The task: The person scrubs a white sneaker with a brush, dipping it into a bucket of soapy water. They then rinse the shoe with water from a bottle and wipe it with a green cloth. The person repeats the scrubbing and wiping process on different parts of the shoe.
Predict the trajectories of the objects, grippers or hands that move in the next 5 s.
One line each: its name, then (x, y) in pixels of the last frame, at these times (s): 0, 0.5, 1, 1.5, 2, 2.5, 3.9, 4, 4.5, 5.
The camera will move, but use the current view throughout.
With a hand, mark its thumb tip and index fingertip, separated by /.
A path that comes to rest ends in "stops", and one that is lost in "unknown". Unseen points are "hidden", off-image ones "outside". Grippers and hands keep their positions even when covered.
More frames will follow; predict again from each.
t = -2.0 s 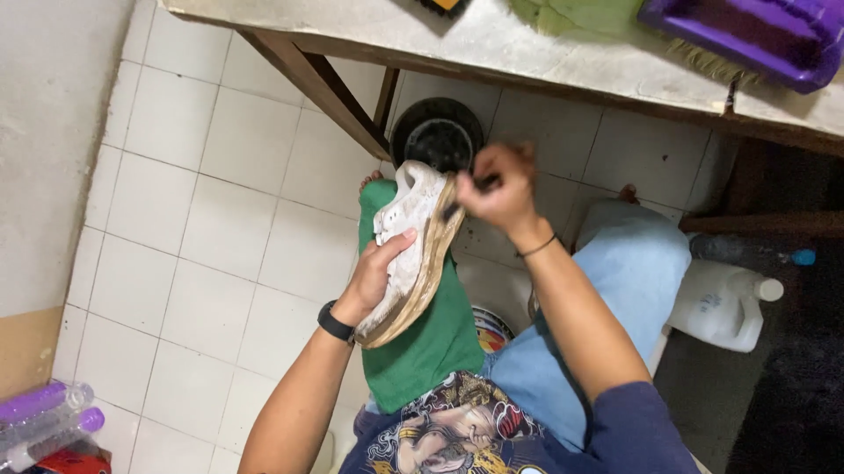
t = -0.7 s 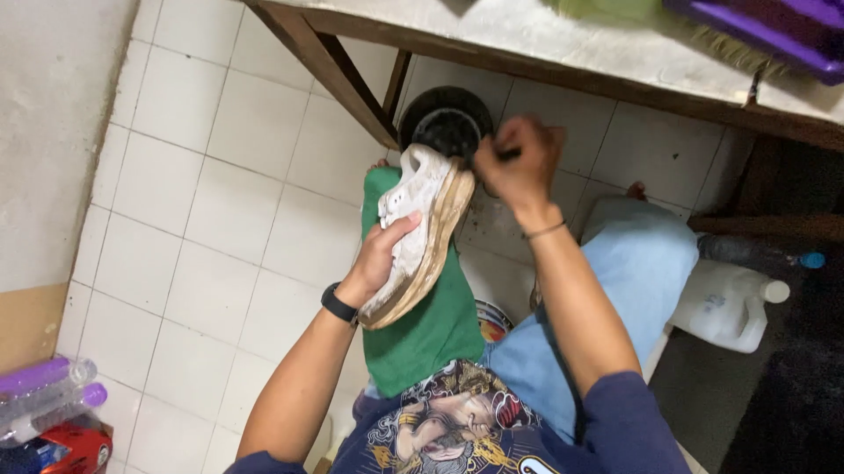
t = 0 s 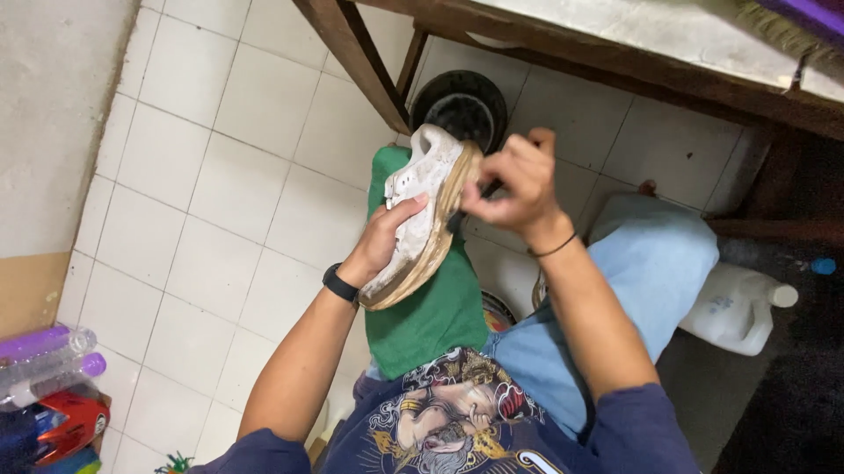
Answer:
white sneaker with tan sole: (421, 215) (424, 217) (430, 216) (436, 216) (434, 216) (442, 213) (440, 217) (434, 221) (426, 226) (432, 222)
black toothbrush: (480, 195) (476, 214) (471, 238) (474, 255) (475, 260) (465, 290) (468, 293) (499, 228) (510, 169) (518, 144)
left hand: (446, 184)/(442, 205) (443, 185)/(437, 203) (448, 193)/(444, 209) (452, 197)/(444, 214) (447, 201)/(444, 222) (459, 199)/(451, 214) (449, 198)/(448, 218) (450, 200)/(448, 220) (449, 196)/(443, 220) (454, 190)/(446, 218)
right hand: (470, 161)/(490, 169) (463, 185)/(490, 189) (460, 209)/(488, 212) (464, 223)/(487, 228) (468, 227)/(491, 231) (474, 252)/(495, 266) (476, 254)/(492, 272) (490, 217)/(509, 227) (505, 149)/(524, 160) (502, 132)/(517, 136)

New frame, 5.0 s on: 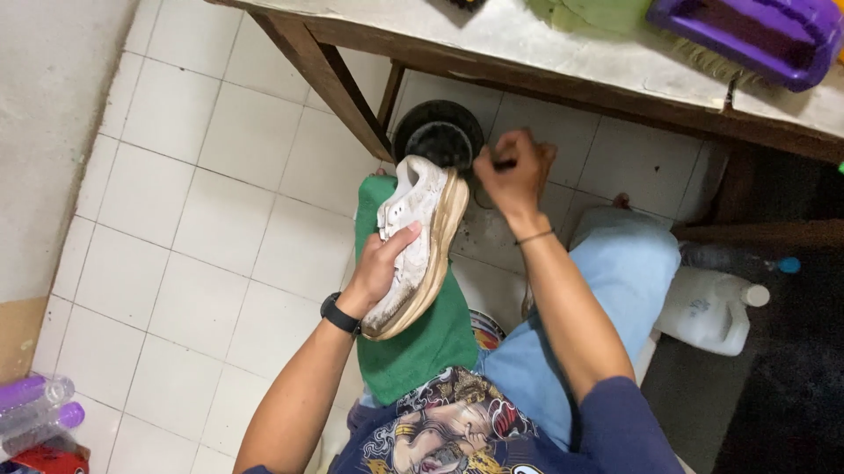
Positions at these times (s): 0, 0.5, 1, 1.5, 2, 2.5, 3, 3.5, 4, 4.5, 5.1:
white sneaker with tan sole: (415, 245) (418, 245) (421, 243) (425, 247) (413, 249) (470, 224) (504, 247) (455, 194) (427, 125) stops
black toothbrush: (493, 167) (494, 164) (497, 192) (497, 211) (655, 185) outside hidden hidden hidden hidden hidden
white ribbed plastic bottle: (488, 216) (488, 216) (488, 216) (488, 216) (488, 216) hidden hidden hidden (490, 192) stops
left hand: (435, 214)/(429, 241) (438, 211)/(432, 236) (440, 209)/(435, 229) (438, 213)/(437, 228) (410, 243)/(416, 230) (475, 252)/(459, 197) (497, 273)/(468, 241) (446, 163)/(437, 161) (413, 110)/(398, 127) (396, 115)/(392, 124) (411, 120)/(397, 116)
right hand: (477, 157)/(492, 160) (478, 156)/(490, 151) (481, 183)/(494, 188) (490, 192)/(505, 203) (679, 203)/(685, 193) outside (505, 303)/(521, 196) (509, 210)/(507, 169) (474, 201)/(507, 177) (470, 188)/(503, 169) (472, 206)/(478, 155)

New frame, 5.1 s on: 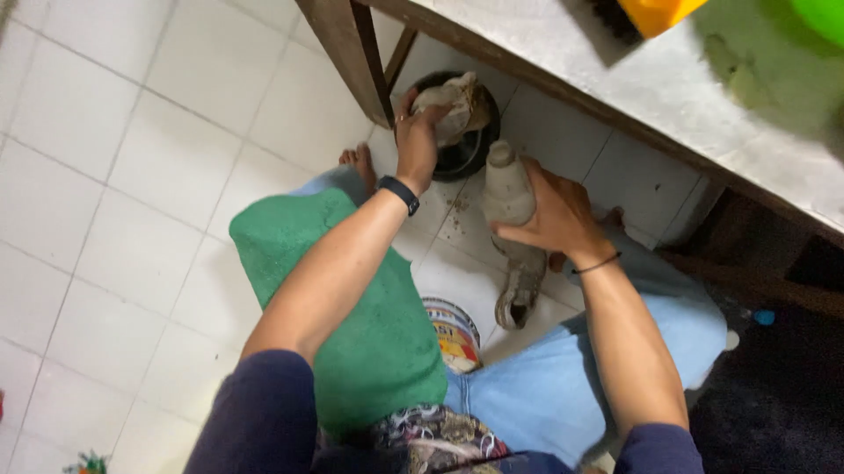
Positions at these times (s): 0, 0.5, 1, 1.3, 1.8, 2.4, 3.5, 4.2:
left hand: (439, 100)/(418, 84) (438, 108)/(447, 111) (438, 114)/(456, 117) (444, 113)/(451, 129) (442, 111)/(451, 125) (449, 117)/(455, 132) (441, 96)/(420, 89) (441, 94)/(425, 89)
right hand: (496, 224)/(512, 163) (485, 225)/(501, 172) (485, 226)/(507, 187) (484, 223)/(502, 184) (482, 221)/(508, 180) (486, 220)/(505, 173) (482, 220)/(506, 184) (480, 217)/(503, 174)

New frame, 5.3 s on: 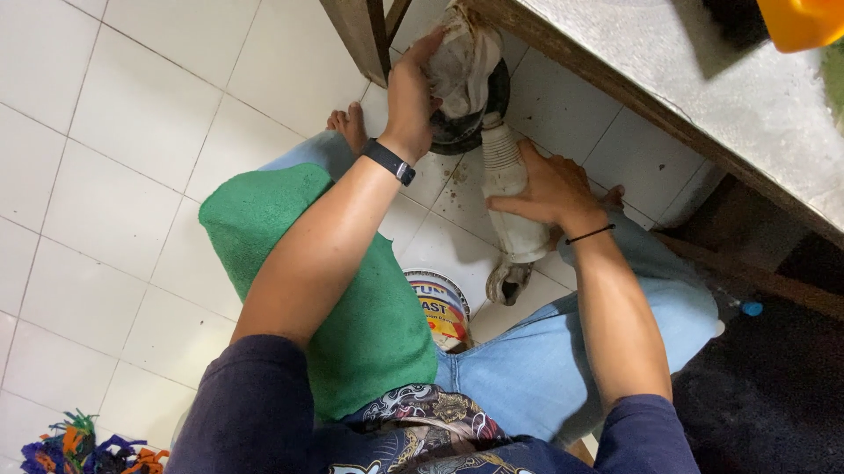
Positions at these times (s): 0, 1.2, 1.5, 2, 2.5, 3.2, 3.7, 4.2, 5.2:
white sneaker with tan sole: (462, 63) (455, 73) (477, 74) (479, 131) (481, 117) (443, 102) (464, 101) (474, 97) (534, 176)
white ribbed plastic bottle: (512, 192) (486, 163) stops
light green cloth: hidden hidden hidden outside (566, 205) (484, 142) (496, 141) (531, 174) outside
left hand: (428, 39)/(444, 26) (446, 18)/(431, 24) (472, 27)/(424, 29) (485, 99)/(450, 78) (471, 90)/(425, 87) (404, 71)/(402, 70) (406, 65)/(414, 71) (424, 71)/(425, 42) (554, 216)/(520, 138)
right hand: (487, 206)/(511, 153) (465, 169)/(503, 150) (507, 206)/(523, 176) outside (628, 197)/(653, 182) (477, 160)/(474, 129) (499, 151)/(518, 151) (551, 184)/(564, 174) outside

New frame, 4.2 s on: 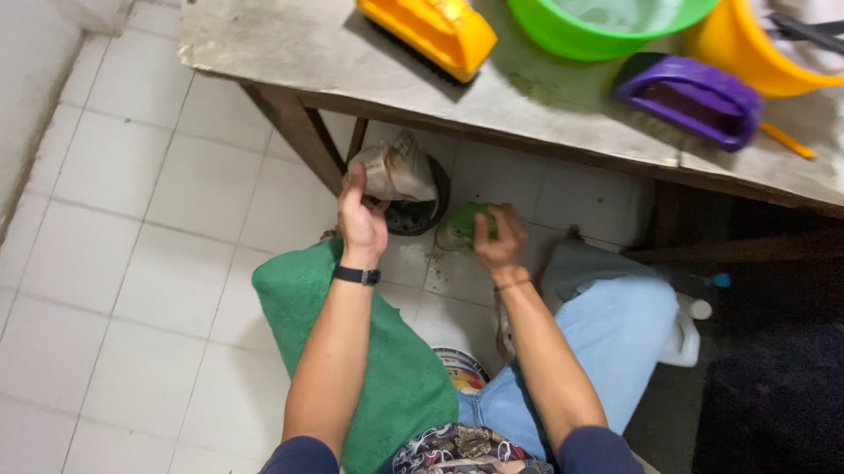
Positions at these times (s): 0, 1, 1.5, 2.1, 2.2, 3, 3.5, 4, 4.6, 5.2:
white sneaker with tan sole: (396, 170) (451, 204) (445, 199) (427, 203) (429, 198) (411, 193) (430, 203) (442, 216) (449, 220) (446, 224)
black toothbrush: (807, 33) (843, 16) (842, 10) (507, 203) (514, 187) (499, 211) (500, 224) (506, 225) (511, 212) (505, 231)
light green cloth: (472, 221) (787, 238) stops
left hand: (355, 160)/(358, 151) (478, 227)/(430, 182) (473, 227)/(415, 178) (462, 230)/(424, 173) (462, 227)/(432, 176) (458, 234)/(455, 186) (465, 251)/(456, 204) (471, 271)/(462, 219) (476, 276)/(466, 224) (478, 271)/(463, 219)
right hand: (483, 219)/(490, 210) outside outside (546, 207)/(534, 203) (521, 179)/(530, 188) (500, 184)/(522, 199) (500, 194)/(521, 202) (499, 196)/(521, 200) (502, 202)/(515, 205) (506, 196)/(520, 202)

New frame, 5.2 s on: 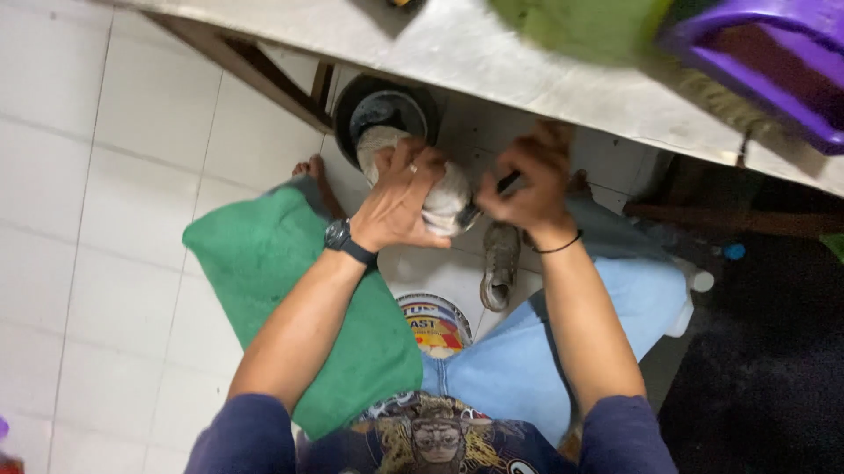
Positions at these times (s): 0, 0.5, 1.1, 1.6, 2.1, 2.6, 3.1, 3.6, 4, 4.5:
white sneaker with tan sole: (422, 182) (423, 182) (449, 164) (460, 156) (448, 166) (446, 162) (439, 161) (436, 172) (436, 179) (440, 193)
black toothbrush: (494, 194) (507, 173) (511, 165) (513, 174) (515, 168) (519, 157) (520, 158) (504, 180) (512, 178) (511, 175)
left hand: (457, 241)/(443, 178) (483, 202)/(447, 149) (498, 190)/(451, 134) (492, 196)/(446, 134) (477, 200)/(436, 136) (474, 201)/(430, 138) (468, 205)/(421, 137) (465, 208)/(419, 139) (463, 218)/(421, 149) (463, 236)/(432, 170)
right hand: (497, 155)/(514, 166) (519, 144)/(539, 168) (515, 147)/(530, 169) (528, 142)/(540, 168) (520, 144)/(536, 166) (519, 141)/(533, 162) (510, 143)/(526, 166) (514, 147)/(527, 165) (505, 150)/(522, 172) (500, 149)/(517, 165)

